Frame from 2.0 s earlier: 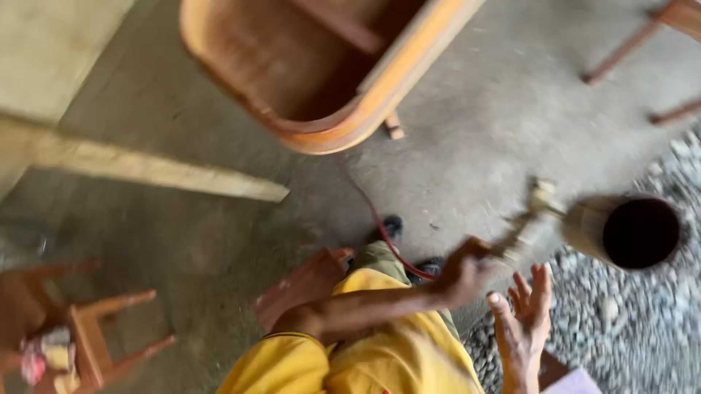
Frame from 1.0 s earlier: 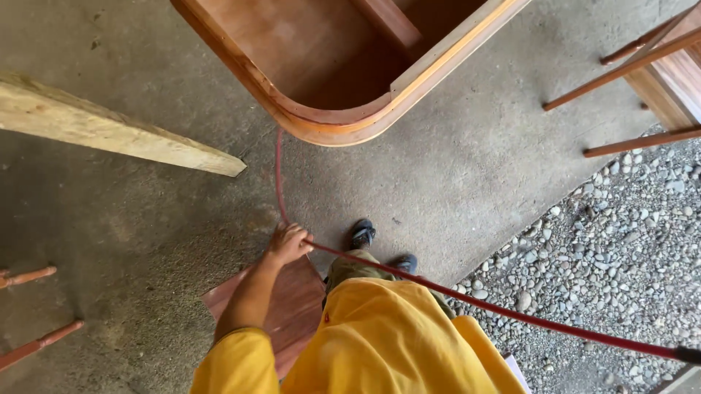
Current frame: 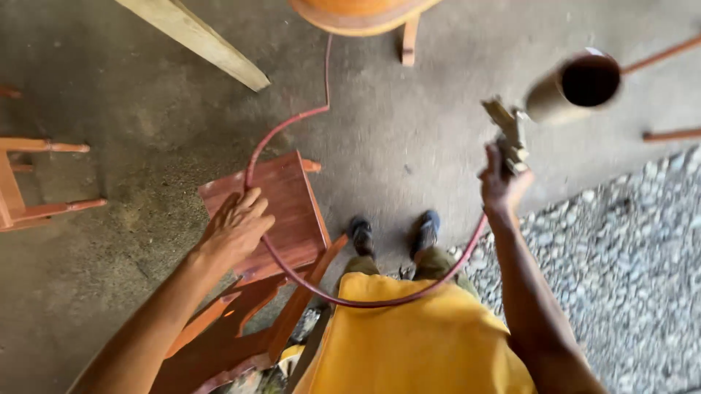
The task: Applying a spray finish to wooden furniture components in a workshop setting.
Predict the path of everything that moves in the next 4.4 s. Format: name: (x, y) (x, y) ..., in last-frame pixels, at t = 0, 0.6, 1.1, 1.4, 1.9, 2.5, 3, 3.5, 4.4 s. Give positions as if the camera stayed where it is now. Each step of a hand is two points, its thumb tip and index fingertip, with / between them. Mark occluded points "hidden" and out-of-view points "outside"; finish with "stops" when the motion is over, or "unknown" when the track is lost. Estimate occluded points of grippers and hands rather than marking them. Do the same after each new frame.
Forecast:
metal spray gun with cup: (515, 129) (424, 129) (321, 121) (289, 96) (333, 90) (443, 90) (458, 91) (316, 103) (244, 20)
red air hose: (287, 271) (204, 304) (198, 298) (177, 300) (153, 294) (189, 292) (178, 290) (167, 294) (173, 281)
left hand: (257, 226)/(258, 231) (191, 278)/(203, 262) (184, 283)/(202, 259) (159, 275)/(181, 255) (134, 268)/(146, 245) (177, 271)/(187, 251) (165, 269)/(181, 247) (150, 272)/(168, 252) (157, 273)/(167, 246)
right hand: (492, 148)/(494, 149) (406, 146)/(418, 150) (312, 143)/(329, 145) (273, 117)/(292, 113) (316, 108)/(332, 109) (421, 101)/(430, 102) (434, 102)/(436, 108) (300, 125)/(318, 119) (233, 47)/(248, 48)

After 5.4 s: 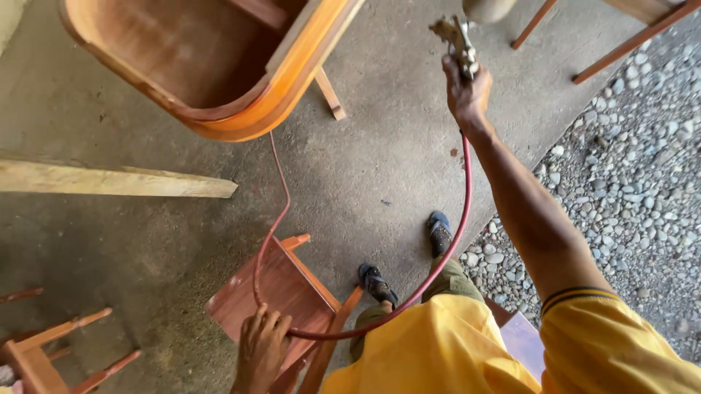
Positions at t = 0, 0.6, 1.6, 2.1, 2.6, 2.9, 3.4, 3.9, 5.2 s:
metal spray gun with cup: (460, 42) (459, 11) (389, 101) (441, 26) outside outside outside outside outside
red air hose: (307, 334) (404, 288) (414, 303) (421, 292) (436, 254) (439, 232) (463, 176) (522, 150) (526, 101)
left hand: (288, 334)/(287, 316) (377, 308)/(373, 295) (387, 315)/(382, 304) (390, 308)/(386, 295) (402, 282)/(396, 273) (408, 258)/(403, 248) (428, 211)/(421, 207) (474, 197)/(465, 191) (476, 153)/(472, 149)
right hand: (447, 58)/(451, 65) (452, 28)/(459, 34) (401, 125)/(394, 116) (435, 48)/(442, 50) outside outside outside outside outside

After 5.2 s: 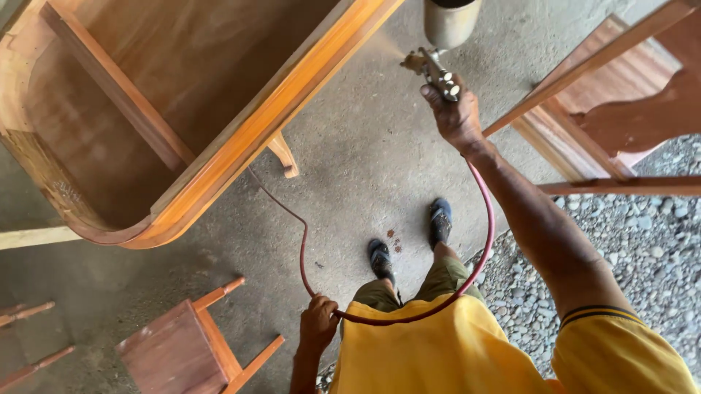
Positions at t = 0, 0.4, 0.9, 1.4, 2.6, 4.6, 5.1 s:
metal spray gun with cup: (434, 68) outside outside (524, 4) outside hidden hidden
red air hose: (350, 317) (390, 281) (415, 256) (408, 273) (569, 226) hidden (592, 152)
left hand: (337, 314)/(335, 308) (368, 292)/(363, 287) (388, 275)/(381, 271) (378, 289)/(373, 284) (516, 176)/(510, 170) outside (577, 159)/(569, 160)
right hand: (422, 89)/(437, 84) outside/(516, 8) outside (518, 24)/(518, 32) outside unknown

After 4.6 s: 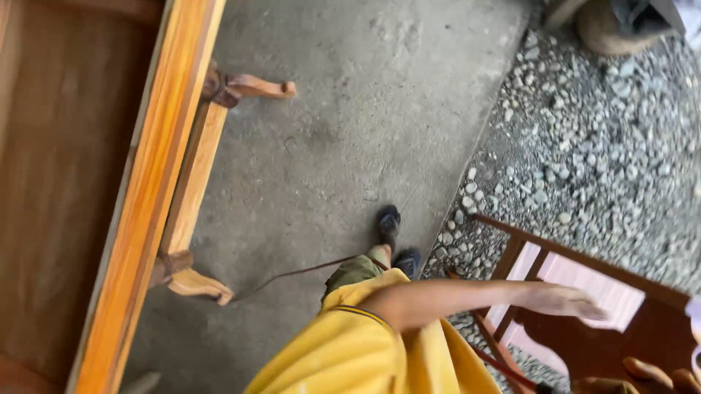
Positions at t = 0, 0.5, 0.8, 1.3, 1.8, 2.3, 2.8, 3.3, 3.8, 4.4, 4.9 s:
metal spray gun with cup: hidden hidden hidden outside outside outside outside (253, 53) (221, 77) outside outside
red air hose: hidden (369, 228) (405, 266) (410, 197) (398, 200) (406, 203) (413, 230) (412, 249) (398, 260) (391, 228) (414, 98)
left hand: (589, 308)/(578, 322) (360, 240)/(357, 241) (389, 298)/(387, 302) (501, 313)/(502, 320) (404, 269)/(398, 272) (411, 250)/(404, 253) (424, 272)/(416, 275) (425, 283)/(418, 286) (412, 286)/(407, 286) (402, 256)/(394, 256) (422, 161)/(414, 164)

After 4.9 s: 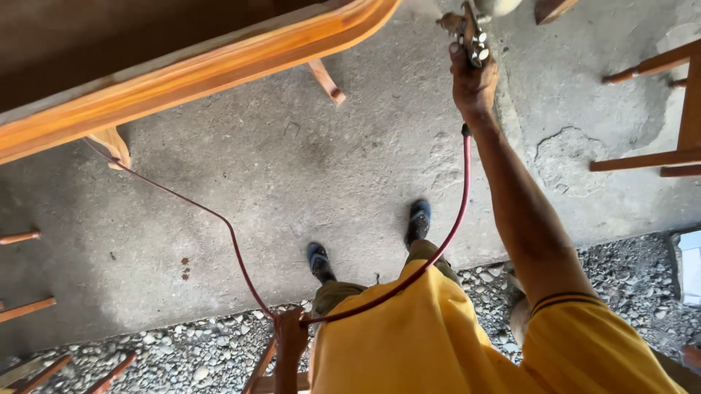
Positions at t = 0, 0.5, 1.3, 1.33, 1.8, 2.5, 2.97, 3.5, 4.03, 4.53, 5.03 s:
metal spray gun with cup: (473, 31) (522, 13) (431, 94) (430, 91) (482, 43) (478, 59) (401, 105) (471, 86) (311, 116) (328, 167) outside
red air hose: (320, 320) (390, 298) (380, 331) (380, 332) (373, 329) (374, 321) (374, 332) (365, 336) (330, 371) (349, 358) (460, 234)
left hand: (307, 316)/(303, 309) (357, 302)/(351, 295) (349, 324)/(343, 321) (349, 324)/(343, 321) (346, 323)/(340, 319) (345, 317)/(338, 311) (347, 326)/(341, 323) (342, 323)/(335, 316) (318, 352)/(315, 352) (339, 337)/(329, 337) (421, 247)/(415, 248)
right hand: (455, 45)/(457, 58) (511, 24)/(508, 33) (431, 120)/(429, 119) (429, 116)/(429, 118) (465, 50)/(469, 55) (475, 81)/(469, 77) (410, 129)/(402, 128) (455, 109)/(460, 108) (307, 141)/(321, 134) (340, 195)/(330, 182) outside

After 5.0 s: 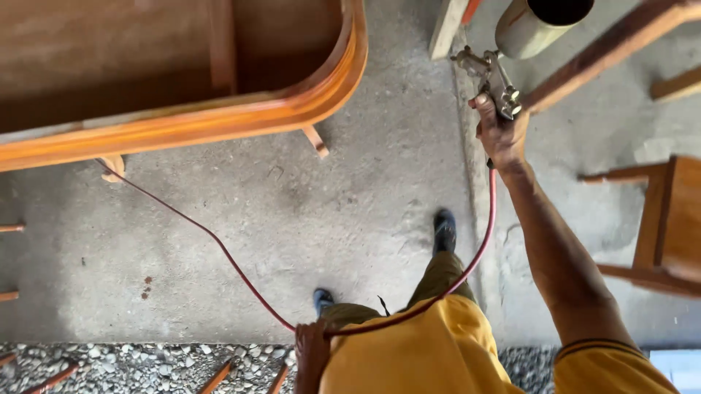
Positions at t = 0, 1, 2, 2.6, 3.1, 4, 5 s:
metal spray gun with cup: (502, 77) hidden (443, 106) outside outside outside outside
red air hose: (345, 332) (472, 242) (474, 271) (486, 160) (488, 107) (488, 106) (489, 1)
left hand: (333, 327)/(328, 326) (433, 271)/(423, 270) (431, 285)/(421, 281) (435, 207)/(424, 207) (453, 146)/(441, 149) (446, 158)/(436, 160) (445, 97)/(435, 100)
right hand: (480, 96)/(478, 98) outside (466, 118)/(453, 116) outside outside outside outside

